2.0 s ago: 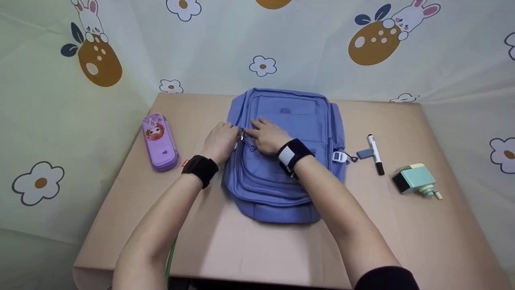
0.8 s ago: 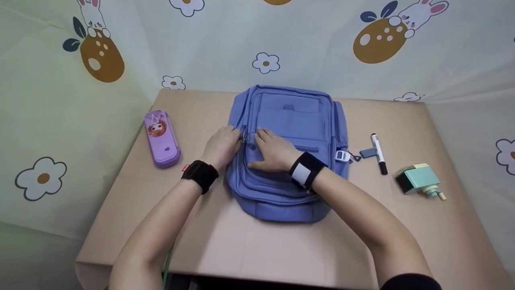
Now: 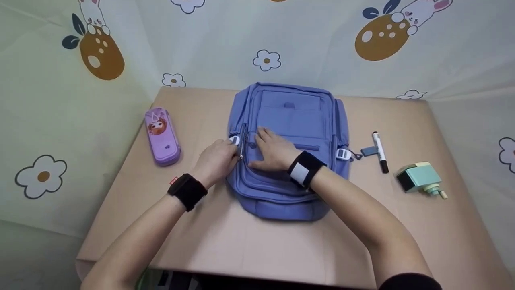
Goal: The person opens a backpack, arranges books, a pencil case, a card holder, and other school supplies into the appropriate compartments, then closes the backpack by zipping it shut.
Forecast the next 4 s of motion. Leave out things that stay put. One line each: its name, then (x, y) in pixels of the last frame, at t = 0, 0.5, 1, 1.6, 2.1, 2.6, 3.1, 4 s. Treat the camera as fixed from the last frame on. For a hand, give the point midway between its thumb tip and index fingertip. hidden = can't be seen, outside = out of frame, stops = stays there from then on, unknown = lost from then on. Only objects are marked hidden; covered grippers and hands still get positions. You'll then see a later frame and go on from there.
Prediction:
left hand: (233, 159) (233, 160) (233, 160) (232, 172) (233, 179) (233, 177) (237, 185) (254, 189)

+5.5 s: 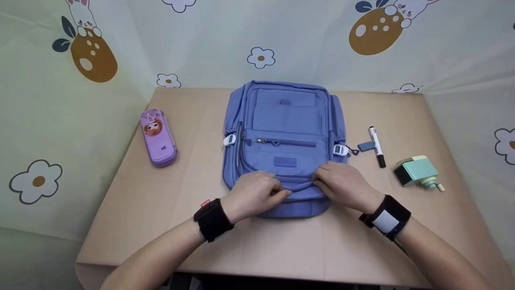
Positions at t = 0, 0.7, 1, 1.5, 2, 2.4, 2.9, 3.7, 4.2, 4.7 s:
left hand: (280, 197) (250, 188) (249, 185) (249, 184) (249, 183) (250, 183) (253, 186) (281, 185) (279, 187) (287, 188)
right hand: (312, 184) (312, 184) (309, 184) (271, 201) (291, 192) (305, 188) (309, 190) (313, 187) (332, 181) (329, 186)

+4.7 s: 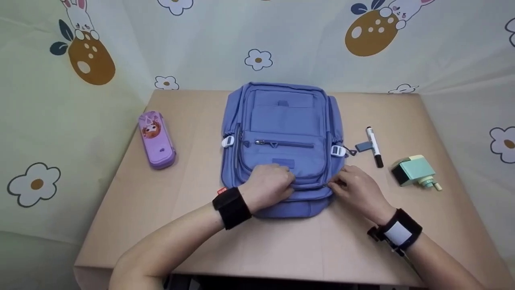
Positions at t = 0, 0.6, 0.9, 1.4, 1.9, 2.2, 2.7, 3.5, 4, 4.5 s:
left hand: (286, 188) (308, 181) (307, 181) (306, 182) (305, 182) (305, 182) (306, 181) (306, 183) stops
right hand: (327, 187) (329, 177) (331, 176) (334, 161) (332, 163) (333, 158) (334, 154) (337, 153) (338, 133) (332, 134)

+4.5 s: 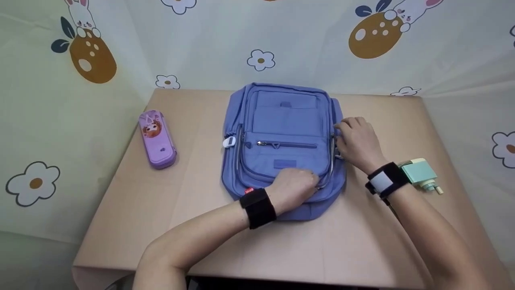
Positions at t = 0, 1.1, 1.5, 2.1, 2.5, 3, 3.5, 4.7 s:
purple cartoon pencil case: (158, 139) (158, 139) (158, 139) (158, 139) (158, 139) (158, 139) (156, 139) (266, 161)
left hand: (309, 188) (282, 160) (254, 147) (249, 119) (249, 120) (184, 124) (156, 145) (245, 167)
right hand: (334, 136) (324, 152) (328, 142) (326, 131) (324, 124) (324, 122) (323, 123) (323, 117)

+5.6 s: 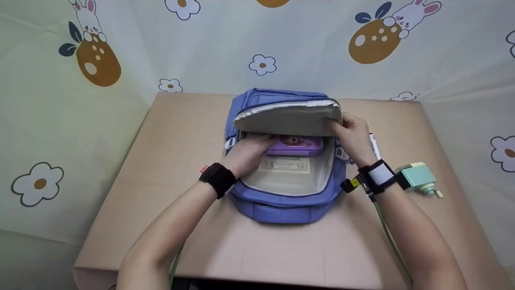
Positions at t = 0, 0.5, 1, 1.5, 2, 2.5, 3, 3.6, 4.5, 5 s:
mint green crank pencil sharpener: (416, 177) (416, 177) (416, 177) (416, 177) (414, 176) (413, 175) (351, 161) (280, 169) stops
left hand: (270, 147) (260, 147) (246, 120) (248, 118) (247, 119) (248, 118) (248, 118) (249, 118) (247, 122) (247, 135)
right hand: (323, 120) (324, 121) (326, 126) (349, 137) (405, 173) (404, 175) (347, 159) (272, 170) (290, 166) (331, 147)

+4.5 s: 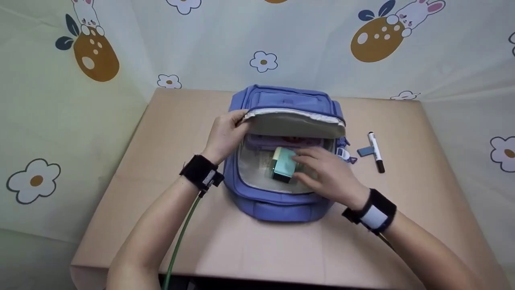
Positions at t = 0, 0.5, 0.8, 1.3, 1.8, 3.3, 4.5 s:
left hand: (249, 120) (248, 133) (253, 154) (285, 189) (305, 193) (313, 194) (308, 191)
right hand: (292, 164) (334, 146) (329, 165) (322, 186) (320, 191) (336, 137) (337, 156)

